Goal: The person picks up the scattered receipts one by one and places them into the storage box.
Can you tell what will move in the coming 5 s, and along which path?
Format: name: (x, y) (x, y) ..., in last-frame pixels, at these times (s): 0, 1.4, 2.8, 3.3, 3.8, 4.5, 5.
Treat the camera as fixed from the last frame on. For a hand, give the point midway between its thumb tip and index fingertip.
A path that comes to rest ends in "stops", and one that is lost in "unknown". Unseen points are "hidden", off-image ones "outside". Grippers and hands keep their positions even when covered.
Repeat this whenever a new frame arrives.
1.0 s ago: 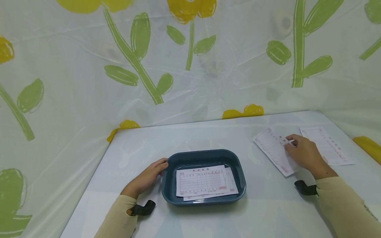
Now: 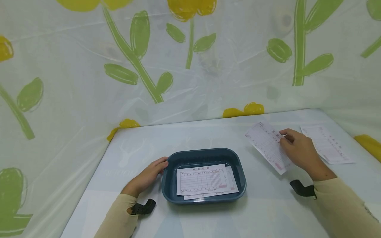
white paper receipt: (269, 147) (257, 149) (220, 160) (209, 166) (205, 171) (205, 176) (206, 177)
right hand: (280, 136) (268, 138) (228, 150) (214, 155) (208, 160) (205, 167) (205, 171)

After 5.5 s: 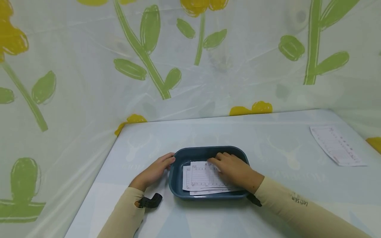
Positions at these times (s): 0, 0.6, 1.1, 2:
right hand: (212, 169) (212, 165) (242, 153) (291, 144)

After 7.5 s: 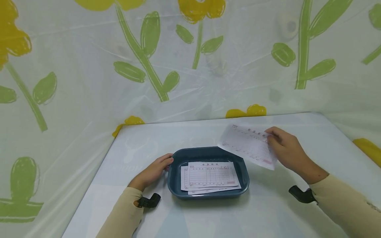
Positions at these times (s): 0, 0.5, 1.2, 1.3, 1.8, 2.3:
white paper receipt: (248, 145) (222, 153) (210, 163) (211, 163) (210, 167) (210, 172)
right hand: (265, 136) (239, 144) (222, 151) (221, 152) (219, 156) (218, 162)

